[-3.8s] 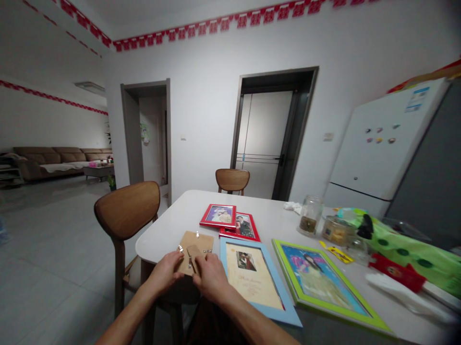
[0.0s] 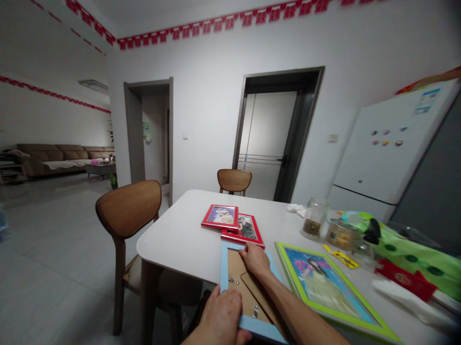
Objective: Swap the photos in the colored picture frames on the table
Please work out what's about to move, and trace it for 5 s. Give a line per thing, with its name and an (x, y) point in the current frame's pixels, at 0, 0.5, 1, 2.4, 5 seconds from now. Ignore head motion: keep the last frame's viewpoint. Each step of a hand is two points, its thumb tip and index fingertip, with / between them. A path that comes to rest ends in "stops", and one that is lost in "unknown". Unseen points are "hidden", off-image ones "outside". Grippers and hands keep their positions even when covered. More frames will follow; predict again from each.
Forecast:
light blue picture frame: (249, 287) (250, 254) (305, 263) (325, 280) (325, 280)
brown backing board with stand: (247, 286) (251, 253) hidden hidden hidden
red picture frame: (221, 217) (221, 217) (221, 217) (219, 212) (243, 256)
white wiping tissue: (409, 302) (409, 302) (409, 302) hidden (383, 278)
left hand: (251, 342)/(247, 307) (252, 290)/(251, 278) (296, 267)/(288, 267) (224, 246)/(223, 237) (230, 272)/(227, 264)
right hand: (242, 247)/(244, 252) (282, 255)/(276, 256) (333, 263)/(329, 254) (232, 214)/(232, 215) (365, 275)/(363, 266)

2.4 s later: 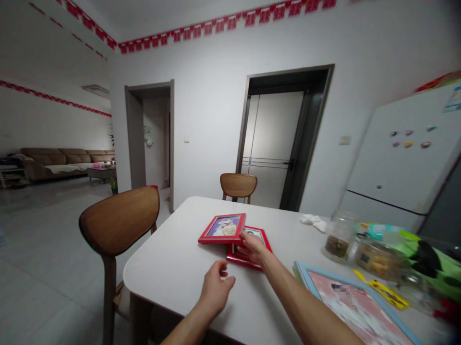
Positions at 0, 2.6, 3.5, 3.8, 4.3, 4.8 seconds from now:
red picture frame: (223, 228) (254, 294) (259, 329) (259, 321) (263, 326) (261, 322)
brown backing board with stand: hidden (257, 291) (262, 330) (260, 323) (264, 324) (260, 322)
left hand: (230, 278)/(228, 264) (239, 322)/(235, 307) unknown
right hand: (239, 232)/(239, 233) (433, 333)/(424, 315) outside/(274, 335) outside/(270, 328) outside (252, 331)/(243, 328)

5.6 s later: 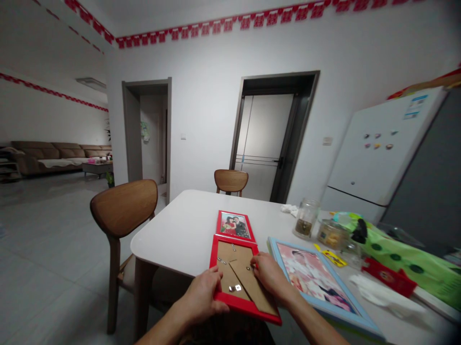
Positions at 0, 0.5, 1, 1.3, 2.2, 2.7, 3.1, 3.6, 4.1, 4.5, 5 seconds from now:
red picture frame: (238, 272) (239, 273) (239, 273) (238, 272) (241, 273) (240, 272) (239, 272) (246, 267) (244, 271) stops
brown backing board with stand: (237, 270) (234, 268) (230, 268) (235, 268) (193, 245) (186, 251) (180, 250) stops
purple wedding photo with cream back: hidden hidden hidden hidden (239, 271) (239, 271) (238, 270) (245, 262) (208, 252) (205, 262) (206, 263)
left hand: (229, 313)/(229, 284) (228, 313)/(227, 284) (228, 314)/(225, 289) (227, 315)/(226, 285) (182, 247)/(180, 238) (170, 252)/(170, 241) (193, 259)/(195, 246) (247, 293)/(235, 258) (199, 260)/(196, 243) (189, 273)/(185, 260) (200, 292)/(210, 266)
right hand: (257, 266)/(251, 266) (238, 250)/(236, 251) (237, 263)/(238, 256) (244, 277)/(240, 263) (259, 262)/(257, 256) (286, 277)/(276, 266) (260, 271)/(258, 258) (260, 258)/(256, 243) (264, 264)/(265, 252) (265, 271)/(263, 262) (263, 272)/(261, 266)

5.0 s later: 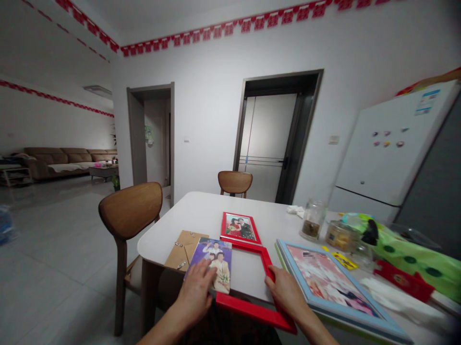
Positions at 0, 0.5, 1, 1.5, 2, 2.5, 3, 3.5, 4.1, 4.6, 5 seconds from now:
brown backing board with stand: (185, 250) (185, 250) (185, 250) (185, 250) (185, 250) (188, 253) (202, 252) (249, 273) (248, 270) stops
purple wedding photo with cream back: (212, 265) (209, 236) (253, 269) (249, 270) (247, 272) (249, 272) (249, 272) hidden hidden hidden hidden
left hand: (207, 294)/(216, 268) (202, 246)/(207, 240) (226, 270)/(217, 253) (240, 318)/(238, 288) (239, 318)/(240, 293) (174, 276)/(177, 258) (194, 271)/(195, 263) (237, 293)/(237, 294) (242, 313)/(239, 291) (239, 313)/(236, 286) (238, 313)/(235, 285)
right hand: (270, 275)/(267, 269) (258, 269)/(255, 256) (266, 263)/(257, 255) (259, 260)/(253, 254) (258, 264)/(262, 268) (215, 267)/(215, 258) (218, 272)/(215, 261) (268, 298)/(262, 284) (247, 308)/(240, 293) (256, 280)/(253, 271) (256, 269)/(257, 273)

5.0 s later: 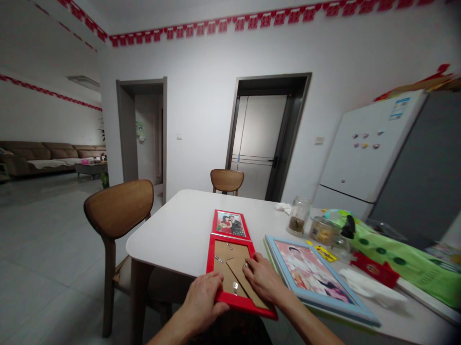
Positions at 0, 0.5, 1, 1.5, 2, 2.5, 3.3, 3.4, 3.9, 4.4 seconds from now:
red picture frame: (235, 270) (236, 273) (233, 270) (232, 278) (230, 281) (232, 245) (321, 267) (321, 270) (314, 270) (314, 270)
red picture frame: (230, 224) (230, 224) (230, 224) (230, 224) (230, 224) (230, 224) (230, 224) (230, 224) (230, 224) (231, 239)
brown backing board with stand: (233, 267) (233, 269) (229, 266) (229, 276) (227, 277) (233, 243) hidden hidden hidden hidden
left hand: (227, 308)/(225, 281) (227, 309)/(226, 282) (224, 308)/(223, 278) (222, 320)/(221, 286) (223, 328)/(225, 290) (233, 275)/(234, 258) (297, 286)/(296, 270) (297, 289)/(297, 271) (234, 268)/(232, 252) (222, 275)/(223, 250)
right hand: (245, 265)/(247, 268) (239, 267)/(237, 265) (224, 268)/(215, 262) (228, 248)/(227, 251) (230, 240)/(230, 247) unknown

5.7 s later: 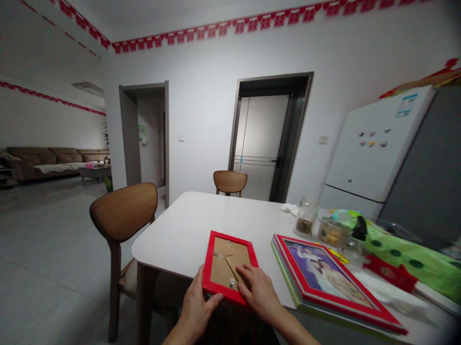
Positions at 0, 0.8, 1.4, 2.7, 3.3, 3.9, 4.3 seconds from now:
red picture frame: (232, 265) (235, 270) (236, 271) (233, 272) (233, 269) (238, 276) (237, 279)
brown backing board with stand: (231, 263) (233, 265) (235, 269) (231, 270) (231, 268) (235, 263) (215, 245)
left hand: (218, 292)/(206, 263) (227, 306)/(226, 283) (226, 307)/(222, 282) (226, 312)/(221, 280) (229, 316)/(222, 286) (230, 311)/(222, 269) (202, 255)/(199, 244)
right hand: (240, 281)/(237, 267) (233, 288)/(226, 287) (254, 270)/(249, 270) (222, 251)/(223, 251) (226, 255)/(226, 249) (240, 266)/(234, 256) (220, 248)/(219, 240)

